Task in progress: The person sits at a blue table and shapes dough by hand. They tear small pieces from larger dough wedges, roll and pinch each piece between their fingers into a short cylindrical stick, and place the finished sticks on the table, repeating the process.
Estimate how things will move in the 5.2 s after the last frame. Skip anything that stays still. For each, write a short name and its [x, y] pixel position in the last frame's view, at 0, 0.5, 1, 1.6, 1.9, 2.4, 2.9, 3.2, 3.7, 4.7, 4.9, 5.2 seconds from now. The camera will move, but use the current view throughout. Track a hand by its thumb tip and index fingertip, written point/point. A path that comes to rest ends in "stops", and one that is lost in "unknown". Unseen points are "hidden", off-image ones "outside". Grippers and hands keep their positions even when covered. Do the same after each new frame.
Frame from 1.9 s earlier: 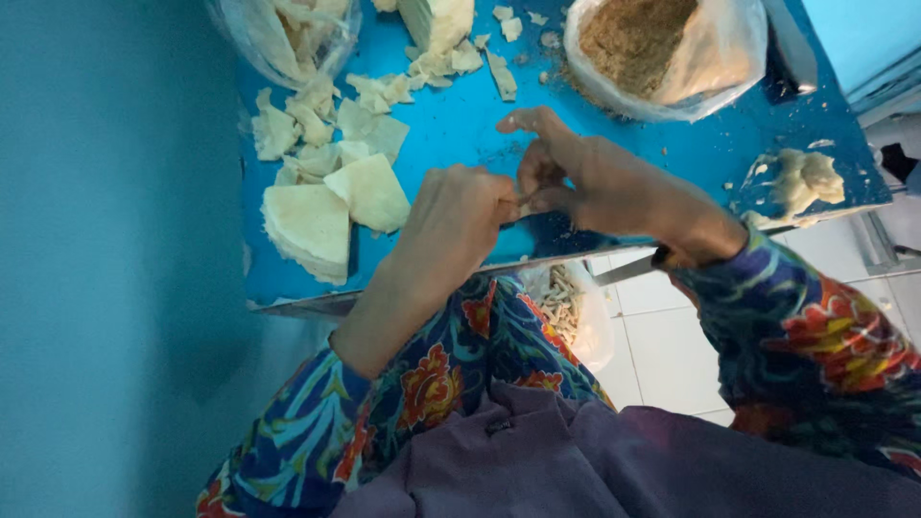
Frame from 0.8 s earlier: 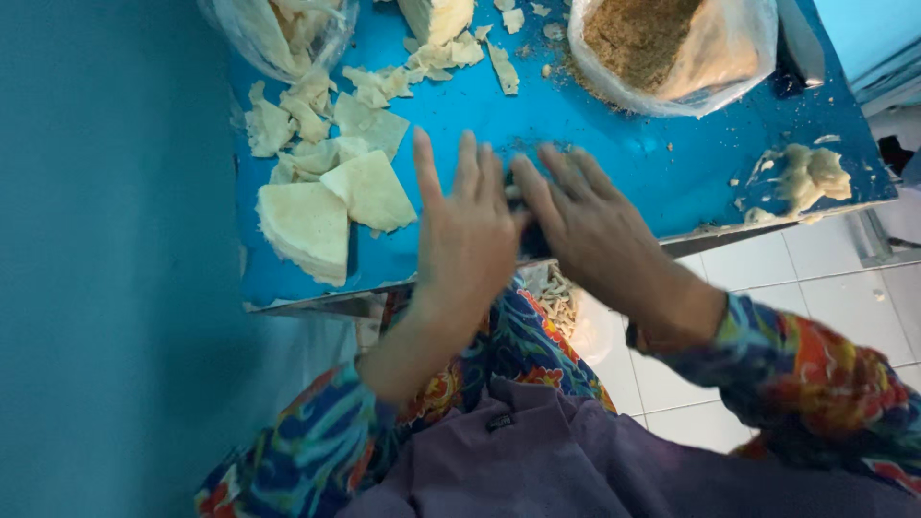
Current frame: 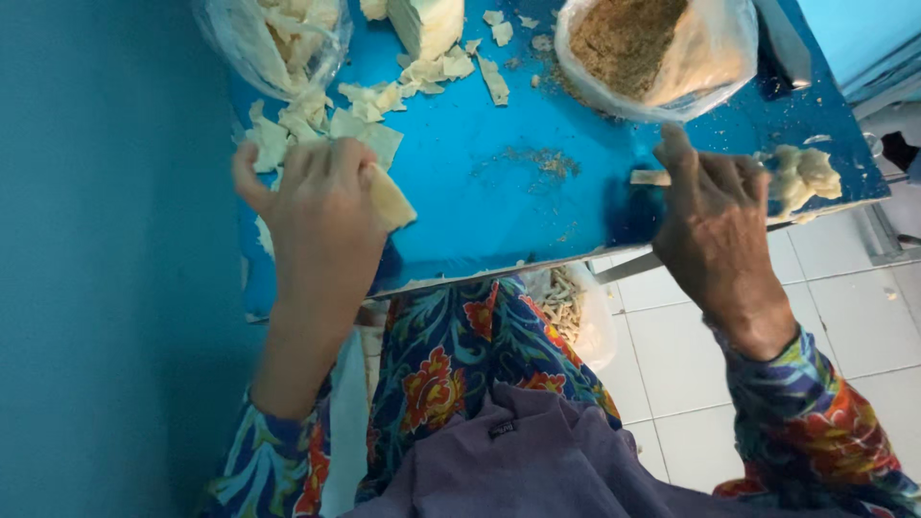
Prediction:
pale dough wrapper: [383, 197] [525, 238] [524, 224] [554, 96] [498, 207] [487, 193] [498, 203] [506, 214] [530, 204] [516, 207] [542, 197] [530, 221]
left hand: [368, 164]/[366, 168] [415, 196]/[412, 149] [396, 201]/[398, 167] [421, 204]/[429, 176] [460, 210]/[472, 193] [486, 219]/[484, 193] [500, 225]/[491, 186] [511, 228]/[501, 194] [477, 213]/[477, 197] [489, 223]/[485, 220] [488, 206]/[478, 183] [525, 227]/[517, 198]
right hand: [660, 185]/[657, 124] [534, 244]/[500, 143] [529, 207]/[492, 124] [550, 94]/outside [513, 194]/[519, 97] [509, 222]/[529, 142] [521, 227]/[537, 152] [533, 229]/[541, 158] [549, 214]/[557, 148] [543, 230]/[532, 179] [554, 193]/[554, 137] [564, 204]/[555, 158]

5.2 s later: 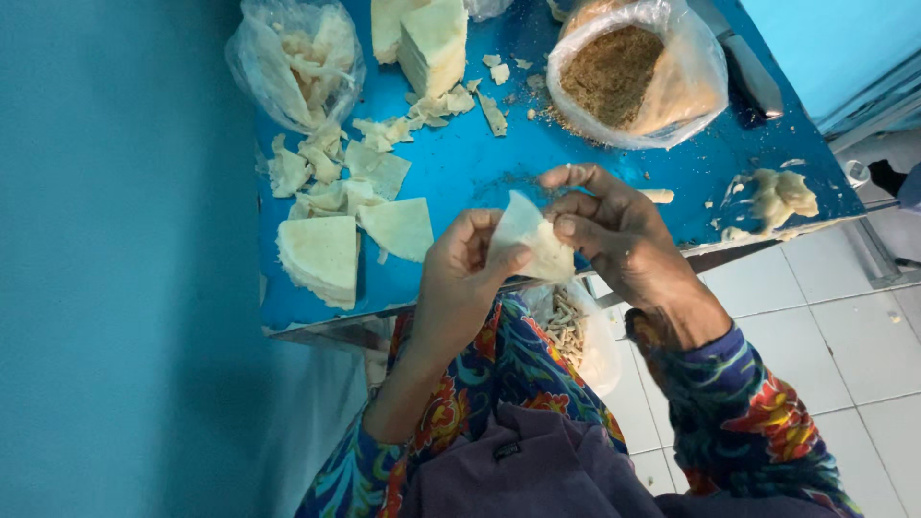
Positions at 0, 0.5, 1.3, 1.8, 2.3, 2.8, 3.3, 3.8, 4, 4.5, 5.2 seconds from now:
pale dough wrapper: [530, 240] [533, 245] [526, 236] [523, 242] [533, 246] [579, 190] [520, 240] stops
left hand: [525, 246]/[517, 220] [506, 247]/[508, 229] [542, 266]/[526, 253] [519, 257]/[517, 249] [498, 248]/[497, 235] [415, 218]/[413, 202] [507, 280]/[507, 259] [496, 295]/[493, 267] [496, 295]/[493, 267] [497, 294]/[497, 263] [499, 293]/[506, 264]
right hand: [561, 225]/[551, 183] [564, 238]/[552, 194] [558, 243]/[559, 190] [554, 252]/[558, 195] [540, 252]/[544, 193] [585, 199]/[585, 144] [666, 225]/[649, 197] [795, 229]/[755, 206] [767, 224]/[729, 202] [767, 193]/[736, 191] [549, 227]/[514, 199]

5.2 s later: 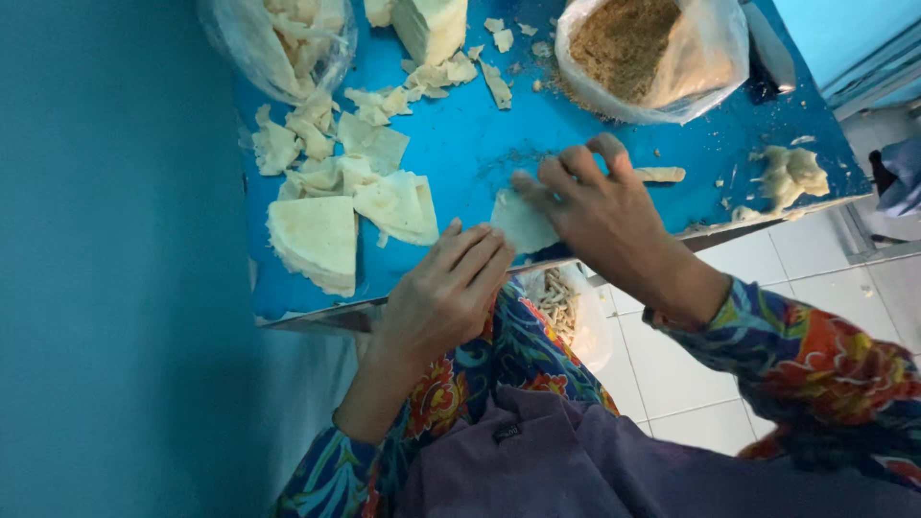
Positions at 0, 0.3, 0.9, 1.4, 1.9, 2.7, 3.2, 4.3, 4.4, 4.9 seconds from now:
left hand: [500, 275]/[507, 245] [503, 276]/[510, 243] [504, 275]/[511, 244] [502, 278]/[508, 249] [502, 282]/[506, 251] [500, 251]/[474, 240] [498, 244]/[484, 243] [511, 256]/[525, 232] stops
right hand: [551, 206]/[516, 177] [552, 231]/[500, 206] [550, 221]/[523, 183] [640, 69]/[617, 43] [596, 69]/[595, 37] [530, 208]/[521, 176] [552, 229]/[528, 190] [552, 222]/[532, 178] [566, 233]/[535, 182] [559, 230]/[542, 161]

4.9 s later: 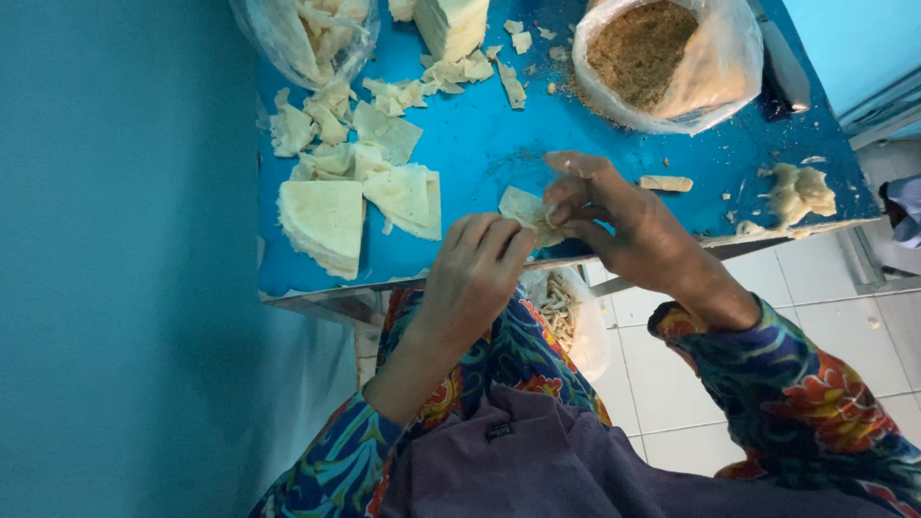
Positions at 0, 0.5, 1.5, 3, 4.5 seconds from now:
pale dough wrapper: [531, 216] [533, 219] [521, 209] [522, 205] [517, 198]
left hand: [519, 253]/[527, 232] [517, 250]/[527, 229] [513, 239]/[521, 224] [504, 236]/[508, 221] [527, 214]/[495, 161]
right hand: [564, 233]/[552, 163] [575, 227]/[565, 150] [535, 241]/[517, 169] [546, 238]/[524, 176] [539, 233]/[515, 156]

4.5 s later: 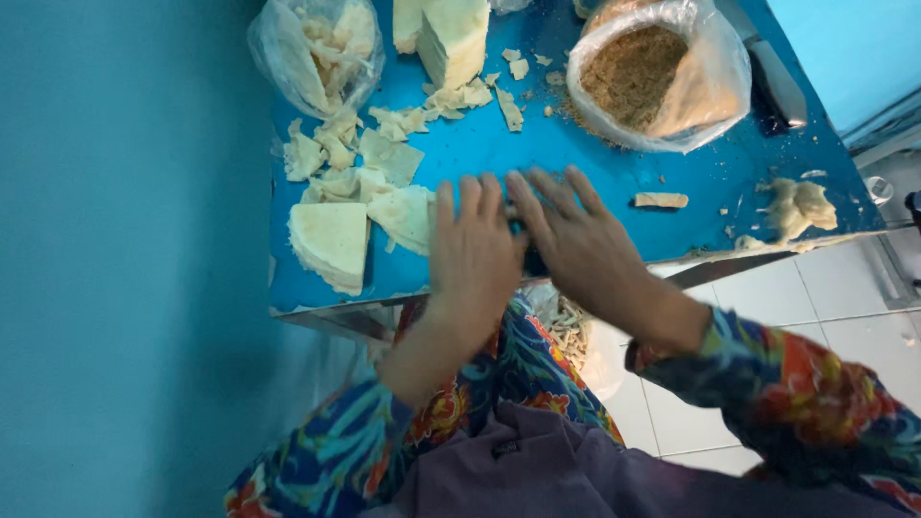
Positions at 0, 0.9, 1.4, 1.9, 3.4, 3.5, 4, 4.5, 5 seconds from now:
pale dough wrapper: [514, 216] [635, 207] stops
pale dough wrapper: [404, 217] [444, 187] [517, 213] [504, 223] [618, 179] [524, 247] [534, 252] stops
left hand: [529, 231]/[496, 181] [442, 185]/[430, 175] [487, 215]/[489, 187] [501, 225]/[477, 179] [417, 230]/[423, 174] [409, 230]/[420, 171] [512, 283]/[511, 265] [509, 297]/[516, 269] [506, 292]/[519, 265]
right hand: [541, 249]/[513, 176] [586, 221]/[615, 136] [551, 195]/[573, 124] [539, 213]/[553, 140] [579, 178]/[606, 107] [534, 220]/[544, 149] [805, 246]/[775, 212] [809, 257]/[765, 234] [568, 249]/[525, 225]

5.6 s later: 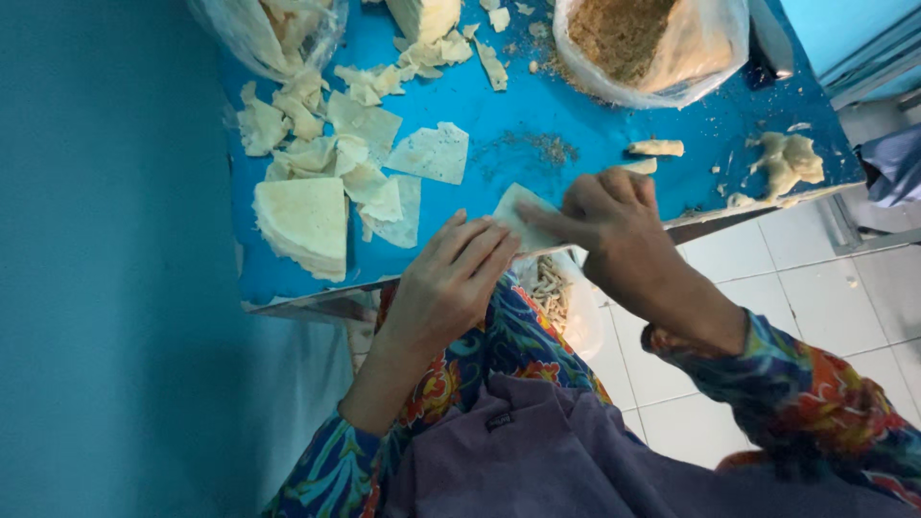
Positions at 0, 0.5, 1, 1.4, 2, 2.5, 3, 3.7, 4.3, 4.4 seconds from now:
left hand: [498, 263]/[510, 233] [502, 261]/[509, 237] [510, 263]/[511, 242] [498, 248]/[496, 231] [493, 234]/[472, 218] [495, 235]/[478, 231] [497, 228]/[486, 223] [509, 252]/[519, 225] [506, 220]/[508, 209] [506, 230]/[511, 212]
right hand: [577, 227]/[526, 207] [643, 196]/[593, 194] [633, 22]/[631, 2] [591, 48]/[590, 9] [602, 27]/outside [522, 229]/[516, 200] [572, 220]/[561, 180] [572, 229]/[548, 179] [522, 216]/[497, 156] [529, 220]/[506, 162]

